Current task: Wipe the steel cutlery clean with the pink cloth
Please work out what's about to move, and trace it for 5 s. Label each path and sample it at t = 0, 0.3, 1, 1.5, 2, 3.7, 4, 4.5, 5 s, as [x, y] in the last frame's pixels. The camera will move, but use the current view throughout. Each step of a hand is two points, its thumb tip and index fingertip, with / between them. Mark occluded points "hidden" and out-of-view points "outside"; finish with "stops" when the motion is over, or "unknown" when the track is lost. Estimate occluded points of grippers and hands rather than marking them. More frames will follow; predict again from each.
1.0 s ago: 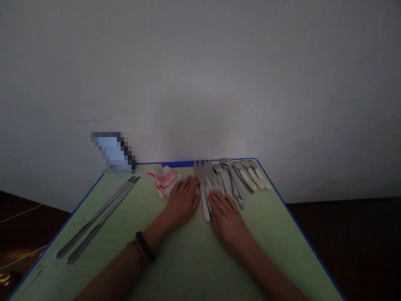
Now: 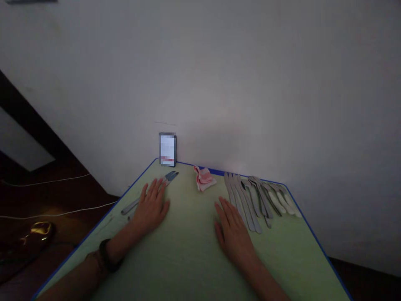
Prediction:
steel table knife: [162, 187] [163, 196] [171, 212] [198, 178] [204, 162] [223, 159] [222, 159] [226, 162] [225, 160]
pink and white striped cloth: [204, 178] [200, 179] [205, 195] [223, 159] [218, 154] [230, 145] [233, 149] [231, 150] [225, 151]
left hand: [169, 201]/[168, 185] [159, 202]/[162, 192] [180, 211]/[177, 216] [201, 172]/[202, 180] [203, 159]/[208, 157] [223, 162]/[219, 178] [223, 159]/[218, 176] [224, 164]/[222, 179] [222, 161]/[216, 175]
right hand: [216, 221]/[214, 201] [196, 201]/[199, 182] [212, 197]/[211, 195] [220, 157]/[229, 149] [219, 153]/[222, 154] [237, 143]/[230, 143] [243, 142]/[232, 142] [240, 140]/[231, 148] [232, 145]/[225, 147]

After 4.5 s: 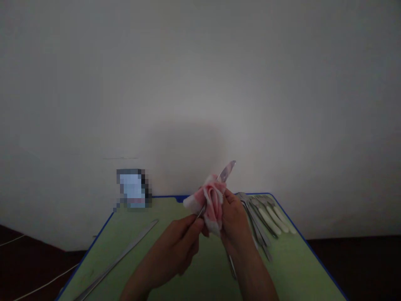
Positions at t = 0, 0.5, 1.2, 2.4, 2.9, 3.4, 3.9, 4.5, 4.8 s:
steel table knife: [207, 202] [205, 199] [208, 196] [204, 202] [205, 204] [203, 197] [209, 213] [225, 243] [216, 220]
pink and white striped cloth: [207, 201] [201, 200] [202, 200] [201, 202] [202, 202] [192, 209] [203, 216] [239, 212] [206, 221]
left hand: [203, 219]/[204, 238] [200, 212]/[196, 233] [198, 216]/[196, 241] [200, 229]/[194, 253] [196, 235]/[182, 268] [195, 239]/[187, 260] [206, 254]/[191, 283] [196, 300]/outside [202, 272]/outside
right hand: [217, 183]/[208, 192] [208, 189]/[201, 188] [209, 186]/[200, 187] [207, 186]/[199, 185] [212, 184]/[203, 184] [201, 189]/[188, 193] [216, 190]/[196, 195] [255, 190]/[231, 186] [226, 196]/[203, 195]

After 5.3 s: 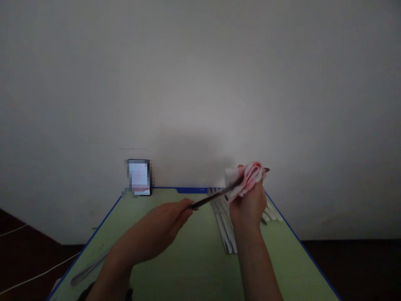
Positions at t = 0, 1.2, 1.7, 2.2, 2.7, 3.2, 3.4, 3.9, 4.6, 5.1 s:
steel table knife: [224, 191] [221, 185] [217, 200] [206, 186] [218, 199] [204, 202] [203, 202] [214, 197] [197, 180] [217, 195]
pink and white striped cloth: [245, 179] [221, 185] [236, 183] [203, 192] [236, 183] [210, 188] [210, 187] [227, 182] [191, 187] [232, 177]
left hand: [193, 213]/[196, 218] [196, 206]/[202, 208] [189, 230]/[190, 232] [194, 224]/[185, 229] [190, 230]/[184, 236] [189, 238]/[181, 245] [189, 239]/[181, 245] [187, 228]/[182, 247] [182, 213]/[178, 230] [185, 230]/[193, 229]
right hand: [257, 165]/[245, 165] [236, 168]/[225, 176] [246, 165]/[238, 174] [213, 169]/[207, 182] [248, 163]/[239, 171] [221, 166]/[212, 171] [219, 166]/[210, 171] [243, 162]/[228, 169] [195, 175]/[192, 171] [244, 165]/[234, 161]

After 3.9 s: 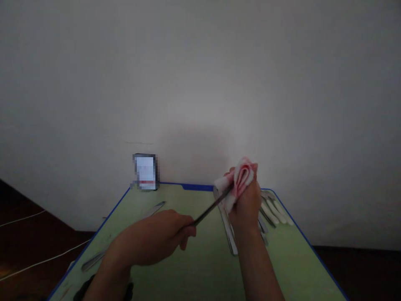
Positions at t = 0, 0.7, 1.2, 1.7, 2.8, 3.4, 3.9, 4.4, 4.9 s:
steel table knife: [222, 196] [205, 178] [225, 195] [217, 181] [213, 173] [227, 170] [222, 171] [213, 197] [202, 235]
pink and white striped cloth: [237, 181] [199, 185] [242, 177] [213, 180] [204, 182] [207, 177] [205, 178] [201, 205] [201, 216]
left hand: [193, 227]/[187, 246] [188, 212]/[184, 229] [191, 229]/[200, 229] [191, 220]/[192, 225] [198, 207]/[193, 222] [199, 199]/[189, 217] [199, 197]/[187, 216] [203, 229]/[189, 245] [201, 258]/[191, 275]
right hand: [257, 161]/[239, 167] [203, 173]/[200, 168] [256, 164]/[245, 159] [222, 165]/[215, 166] [204, 173]/[200, 181] [205, 171]/[203, 174] [204, 171]/[200, 177] [201, 197]/[198, 207] [204, 204]/[199, 213]

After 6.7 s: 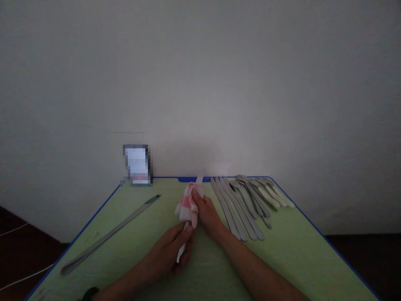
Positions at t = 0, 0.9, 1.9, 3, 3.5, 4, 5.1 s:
steel table knife: [191, 213] [195, 218] [196, 215] [196, 216] [195, 206] [196, 201] [194, 202]
pink and white striped cloth: [189, 203] [195, 198] hidden [197, 197] [189, 204] [189, 202] [187, 205]
left hand: [193, 224]/[191, 240] [196, 231]/[198, 249] [191, 235]/[193, 256] [193, 233]/[190, 261] [195, 227]/[186, 247] [193, 228]/[191, 241] [191, 224]/[187, 240]
right hand: [192, 189]/[190, 203] [202, 184]/[192, 193] unknown

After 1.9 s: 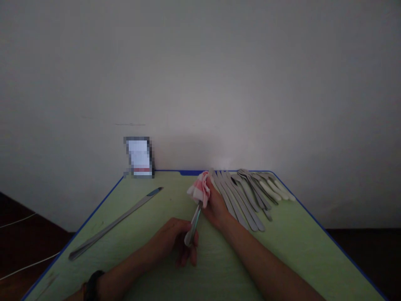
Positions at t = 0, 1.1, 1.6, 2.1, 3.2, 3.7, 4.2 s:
steel table knife: [199, 206] [199, 206] [198, 197] [198, 193] [197, 194] [201, 204] [198, 194]
pink and white striped cloth: hidden [200, 189] [191, 196] [192, 194] [190, 197] [201, 189] [191, 198]
left hand: [194, 225]/[196, 244] [196, 223]/[193, 249] [198, 218]/[189, 237] [196, 218]/[194, 231] [194, 215]/[190, 229] [196, 226]/[187, 247] [197, 218]/[194, 237]

